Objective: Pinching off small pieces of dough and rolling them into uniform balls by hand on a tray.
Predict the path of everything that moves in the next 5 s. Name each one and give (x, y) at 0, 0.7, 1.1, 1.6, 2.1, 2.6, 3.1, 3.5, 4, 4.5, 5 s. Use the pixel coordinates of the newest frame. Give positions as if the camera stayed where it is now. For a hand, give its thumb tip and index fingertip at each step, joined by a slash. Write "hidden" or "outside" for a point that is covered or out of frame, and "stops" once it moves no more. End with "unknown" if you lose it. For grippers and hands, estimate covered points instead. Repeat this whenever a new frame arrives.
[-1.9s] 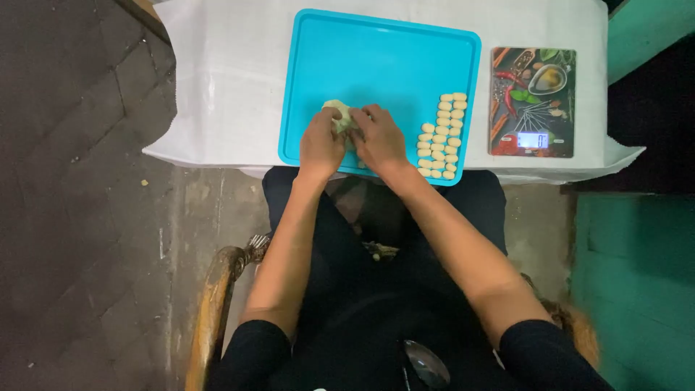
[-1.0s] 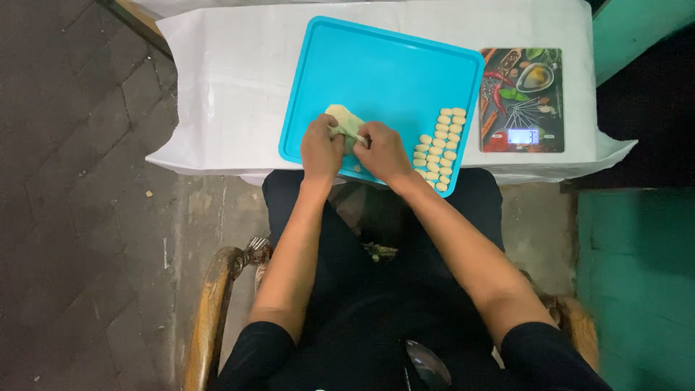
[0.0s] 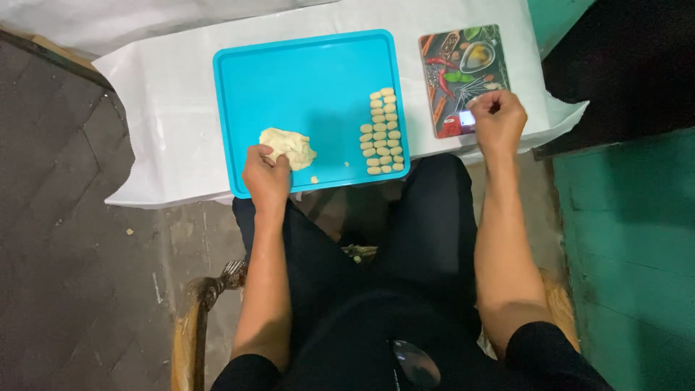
small dough piece: (474, 102) (529, 97) (527, 100) (471, 93) (464, 98) (464, 98) (464, 98) (464, 98) (460, 98) (361, 166) (351, 183)
left hand: (278, 161)/(268, 154) (274, 161)/(267, 159) (277, 162)/(272, 160) (280, 165)/(274, 161) (296, 165)/(291, 162) (337, 185)/(332, 182) (333, 185)/(328, 182) (330, 187)/(326, 183) (327, 186)/(322, 183) (356, 176)/(357, 161) (352, 179)/(352, 169)
right hand: (475, 105)/(482, 103) (530, 95)/(538, 97) (529, 99)/(535, 100) (476, 95)/(478, 91) (465, 130)/(466, 128) (364, 188)/(364, 180) (389, 165)/(392, 159) (442, 127)/(441, 127) (460, 105)/(472, 103) (365, 172)/(359, 161) (351, 186)/(355, 161)

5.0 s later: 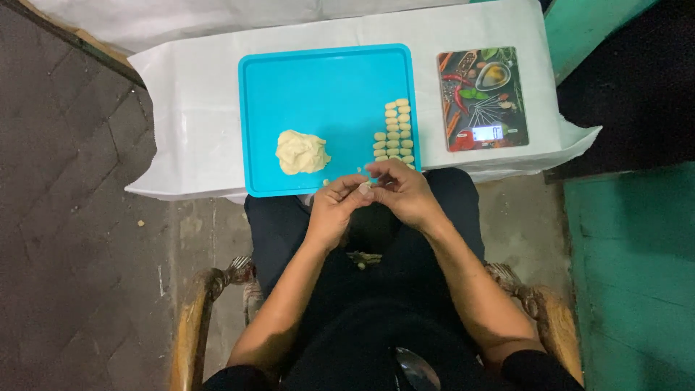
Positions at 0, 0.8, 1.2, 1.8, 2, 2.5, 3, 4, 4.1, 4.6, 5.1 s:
left hand: (366, 186)/(366, 176) (358, 186)/(363, 182) (357, 188)/(352, 166) (359, 186)/(362, 182) (362, 188)/(361, 171) (360, 191)/(360, 192) (358, 185)/(360, 186) (357, 189)/(355, 175) (357, 193)/(351, 178) (360, 205)/(362, 165) (325, 233)/(334, 150)
right hand: (365, 192)/(370, 169) (363, 192)/(362, 190) (363, 193)/(357, 187) (362, 193)/(362, 189) (362, 193)/(362, 188) (353, 210)/(356, 196) (358, 197)/(360, 180) (357, 205)/(359, 184) (357, 205)/(360, 180) (362, 173)/(363, 127) (352, 224)/(348, 149)

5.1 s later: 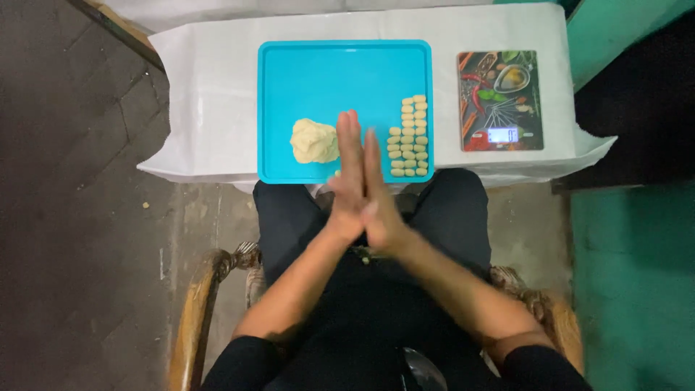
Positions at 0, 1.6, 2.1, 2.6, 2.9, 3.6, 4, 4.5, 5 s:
small dough piece: hidden hidden hidden (377, 196) (362, 192) (374, 179) (375, 184) (376, 182) (376, 139)
left hand: (345, 216)/(356, 135) (387, 243)/(377, 137) (376, 222)/(376, 124) (342, 163)/(393, 146) (342, 154)/(375, 155) (377, 178)/(374, 154) (379, 181)/(378, 156) (375, 177)/(375, 155) (374, 141)/(377, 131)
right hand: (372, 208)/(372, 134) (417, 189)/(381, 139) (394, 201)/(396, 138) (391, 149)/(423, 94) (394, 165)/(409, 110) (362, 203)/(368, 168) (366, 199)/(371, 172) (368, 194)/(374, 170) (487, 151)/(509, 127)

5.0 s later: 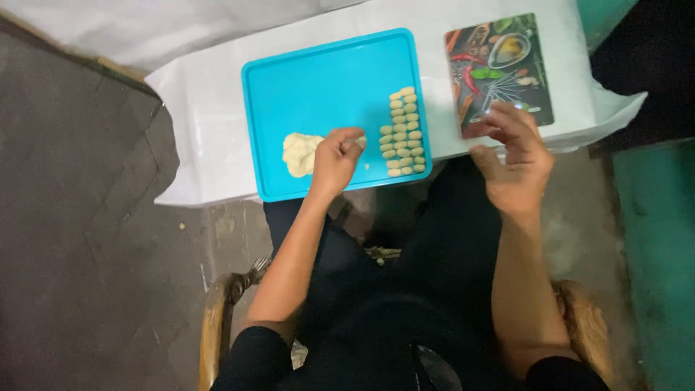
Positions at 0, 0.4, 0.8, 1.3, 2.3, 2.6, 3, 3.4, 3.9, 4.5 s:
small dough piece: (361, 141) (382, 120) stops
small dough piece: hidden hidden hidden hidden (327, 163) (351, 169) (354, 176) (364, 171) (375, 172) (410, 148)
left hand: (360, 143)/(362, 133) (380, 120)/(386, 108) (358, 116)/(368, 101) (302, 162)/(290, 135) (301, 146)/(290, 136) (299, 147)/(284, 134) (350, 171)/(353, 162) (359, 175)/(357, 167) (370, 174)/(368, 166) (329, 161)/(326, 156)
right hand: (468, 144)/(488, 115) (466, 150)/(482, 123) (448, 154)/(459, 128) (320, 167)/(319, 149) (329, 170)/(331, 162) (363, 171)/(360, 163) (361, 173)/(358, 166) (366, 175)/(369, 161) (372, 177)/(375, 162) (412, 153)/(412, 140)

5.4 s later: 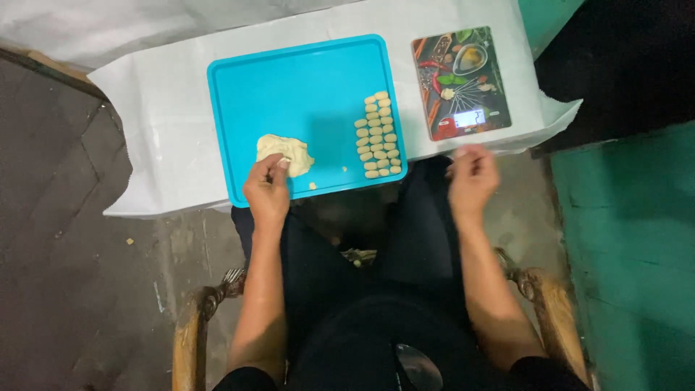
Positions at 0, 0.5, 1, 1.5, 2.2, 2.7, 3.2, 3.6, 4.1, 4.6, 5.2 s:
tiny dough scrap: (285, 161) (302, 168) (317, 174) (362, 193) (325, 177) (320, 180) (360, 187) (362, 186) (454, 98) (445, 107) (445, 107)
left hand: (280, 163)/(278, 157) (299, 170)/(297, 166) (315, 176)/(314, 172) (363, 193)/(367, 187) (322, 182)/(322, 177) (319, 182)/(316, 178) (358, 188)/(360, 182) (360, 190)/(359, 181) (340, 188)/(339, 180) (315, 181)/(314, 177) (306, 184)/(307, 180)
right hand: (466, 150)/(464, 149) (382, 182)/(384, 175) (366, 194)/(367, 185) (362, 195)/(363, 191) (415, 150)/(412, 148) (467, 93)/(464, 89) (361, 187)/(359, 182) (365, 185)/(364, 181) (461, 99)/(454, 93) (469, 107)/(466, 105) (422, 105)/(422, 103)

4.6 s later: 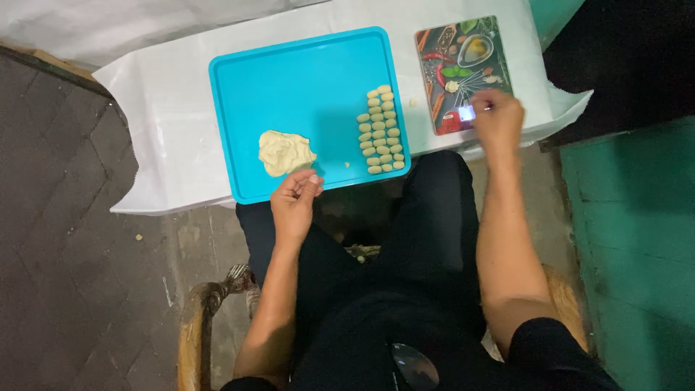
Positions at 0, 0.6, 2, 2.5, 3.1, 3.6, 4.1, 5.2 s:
left hand: (316, 178)/(315, 174) (308, 181)/(308, 176) (304, 181)/(304, 175) (304, 180)/(304, 176) stops
right hand: (473, 100)/(470, 97) (425, 98)/(425, 97) (483, 111)/(476, 110) (469, 109)/(460, 99) (499, 101)/(506, 88) (456, 93)/(453, 88) (503, 97)/(499, 92) (508, 100)/(508, 94)

